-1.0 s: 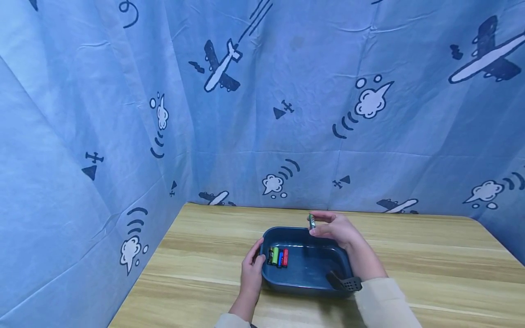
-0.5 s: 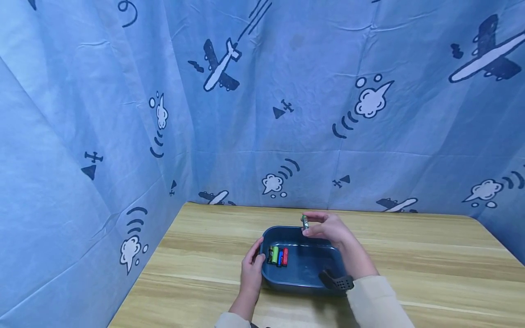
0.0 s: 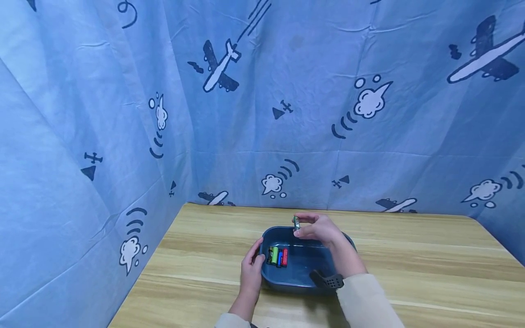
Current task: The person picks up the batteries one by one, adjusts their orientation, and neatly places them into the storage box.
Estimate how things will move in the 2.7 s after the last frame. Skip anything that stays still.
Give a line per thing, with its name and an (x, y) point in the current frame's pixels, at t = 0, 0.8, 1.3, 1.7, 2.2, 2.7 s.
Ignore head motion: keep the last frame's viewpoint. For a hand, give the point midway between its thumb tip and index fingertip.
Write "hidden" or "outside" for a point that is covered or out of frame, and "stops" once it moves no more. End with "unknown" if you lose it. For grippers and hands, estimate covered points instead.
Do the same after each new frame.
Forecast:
green and silver battery: (296, 223) (285, 236) (285, 240) (287, 244) (289, 249) (291, 254)
right hand: (303, 224) (292, 236) (292, 239) (292, 240) (293, 248) (298, 254)

